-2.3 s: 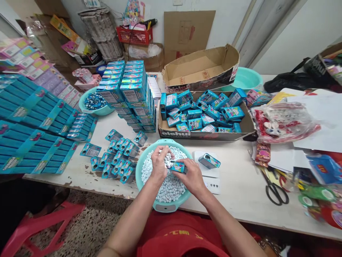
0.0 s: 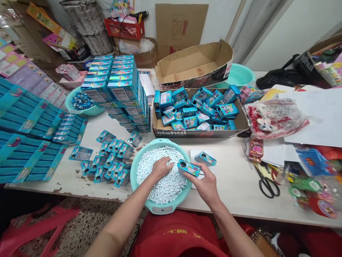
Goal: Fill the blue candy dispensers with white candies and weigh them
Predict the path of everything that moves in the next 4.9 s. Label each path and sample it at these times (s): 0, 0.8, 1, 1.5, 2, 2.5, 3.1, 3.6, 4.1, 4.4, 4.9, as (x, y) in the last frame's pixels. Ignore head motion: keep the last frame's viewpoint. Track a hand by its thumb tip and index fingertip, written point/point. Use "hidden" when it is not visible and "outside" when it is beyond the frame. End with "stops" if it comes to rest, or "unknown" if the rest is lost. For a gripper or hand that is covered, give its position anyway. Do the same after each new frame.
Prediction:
blue candy dispenser: (189, 169) (171, 170) (171, 170) (172, 168) (172, 171) (183, 178) (241, 188) (245, 188) (245, 191) (242, 192) (236, 187)
left hand: (173, 162)/(171, 163) (158, 150)/(157, 153) (159, 148)/(159, 152) (163, 148)/(162, 152) (167, 148)/(164, 155) (165, 155)/(164, 157) (205, 155)/(205, 154) (203, 153)/(208, 153) (190, 147)/(187, 150) (200, 150)/(196, 154) (196, 155)/(195, 156)
right hand: (185, 171)/(189, 164) (169, 172)/(171, 165) (169, 172)/(171, 165) (170, 173)/(171, 165) (169, 173)/(171, 165) (182, 182)/(187, 173) (243, 188)/(246, 184) (247, 187)/(250, 184) (246, 191)/(250, 187) (243, 191)/(247, 187) (236, 186)/(239, 183)

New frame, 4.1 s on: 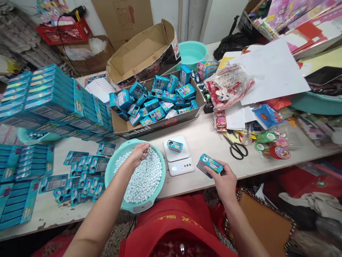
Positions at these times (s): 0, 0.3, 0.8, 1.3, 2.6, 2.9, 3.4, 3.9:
blue candy dispenser: (210, 166) (208, 167) (201, 166) (188, 163) (179, 153) (178, 150) stops
blue candy dispenser: (175, 146) (175, 146) (168, 144) (102, 153) (108, 152) (108, 151) (108, 155) (108, 155)
left hand: (152, 143)/(151, 146) (162, 142)/(160, 147) (162, 148)/(163, 148) (100, 159)/(102, 160) (106, 154)/(104, 156) (105, 153)/(105, 156) (141, 164)/(142, 165) (140, 168)/(143, 169)
right hand: (207, 166)/(213, 161) (204, 168)/(211, 162) (197, 165)/(203, 160) (182, 163)/(190, 158) (175, 155)/(180, 149) (181, 154)/(186, 146) (199, 162)/(201, 160) (186, 156)/(189, 152)

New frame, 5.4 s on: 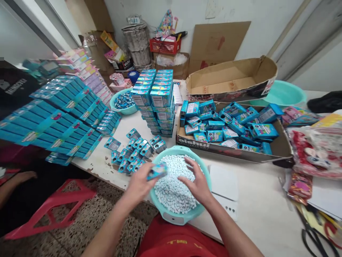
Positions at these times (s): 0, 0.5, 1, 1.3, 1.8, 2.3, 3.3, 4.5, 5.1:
blue candy dispenser: (157, 172) (105, 161) (111, 155) stops
blue candy dispenser: (205, 126) (202, 124) (203, 122) (216, 163) (210, 177) (194, 181) (194, 179) (195, 174) (213, 181)
left hand: (156, 175)/(155, 168) (113, 163)/(109, 162) (150, 166)/(150, 161) (179, 165)/(176, 162) (182, 159)/(183, 164) (184, 157)/(181, 158) (185, 154)/(183, 157) (189, 154)/(189, 156) (192, 169)/(190, 169)
right hand: (183, 173)/(186, 159) (196, 117)/(202, 117) (206, 120)/(210, 119) (219, 158)/(223, 156) (203, 179)/(207, 174) (188, 183)/(190, 176) (187, 181)/(190, 174) (187, 177)/(190, 170) (206, 185)/(210, 178)

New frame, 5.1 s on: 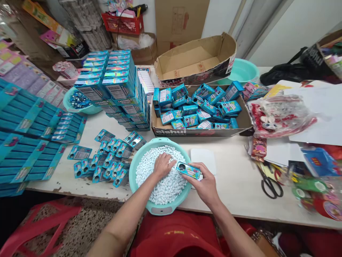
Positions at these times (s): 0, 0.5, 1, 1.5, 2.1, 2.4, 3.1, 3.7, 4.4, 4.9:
blue candy dispenser: (189, 171) (176, 172) (173, 173) (172, 172) (172, 171) (171, 168) (203, 162) (204, 157) (206, 159) (206, 159)
blue candy dispenser: (178, 124) (178, 124) (178, 124) (178, 124) (178, 124) (178, 124) (178, 124) (170, 115) (200, 196) (188, 207)
left hand: (173, 160)/(172, 160) (157, 153)/(157, 159) (157, 151)/(159, 156) (157, 151)/(158, 156) (156, 149)/(157, 155) (156, 147)/(157, 152) (178, 114)/(170, 110) (162, 117)/(162, 111) (170, 169)/(169, 166) (171, 159)/(167, 161)
right hand: (185, 175)/(188, 167) (171, 176)/(175, 168) (166, 176)/(169, 167) (165, 175)/(168, 166) (167, 175)/(171, 165) (167, 173)/(171, 163) (206, 159)/(210, 152) (206, 156)/(207, 150) (199, 213)/(197, 191) (186, 215)/(190, 203)

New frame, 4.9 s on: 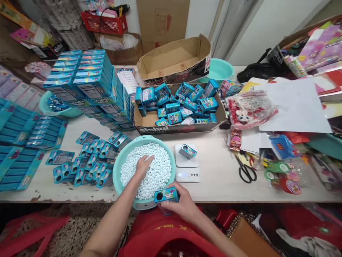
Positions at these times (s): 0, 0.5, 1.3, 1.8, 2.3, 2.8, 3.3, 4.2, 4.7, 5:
blue candy dispenser: (166, 197) (159, 169) (153, 168) (156, 167) (156, 165) (163, 168) (156, 169) stops
right hand: (162, 203)/(167, 193) (154, 173)/(158, 166) (148, 172)/(151, 163) (150, 171)/(153, 162) (151, 170)/(154, 162) (157, 173)/(163, 162) (151, 173)/(155, 164) (147, 173)/(151, 162) stops

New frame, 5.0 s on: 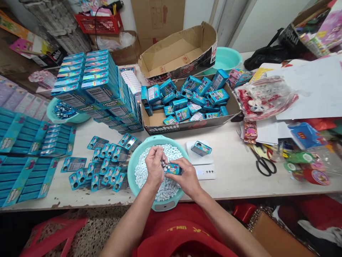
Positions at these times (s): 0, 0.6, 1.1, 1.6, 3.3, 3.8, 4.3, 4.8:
blue candy dispenser: (172, 168) (173, 167) (179, 167) (232, 173) (202, 150) stops
white digital scale: (201, 160) (201, 160) (201, 160) (201, 160) (201, 159) (204, 159) (221, 157) (221, 157)
left hand: (163, 147)/(163, 152) (163, 147)/(162, 150) (159, 151)/(159, 152) (186, 145)/(186, 144) (173, 133)/(179, 134) unknown
right hand: (165, 174)/(168, 162) (167, 173)/(170, 161) (174, 174)/(177, 161) (231, 176)/(233, 167) (215, 157)/(214, 156) (214, 153)/(211, 152) (237, 157)/(238, 156) (191, 170)/(193, 175)

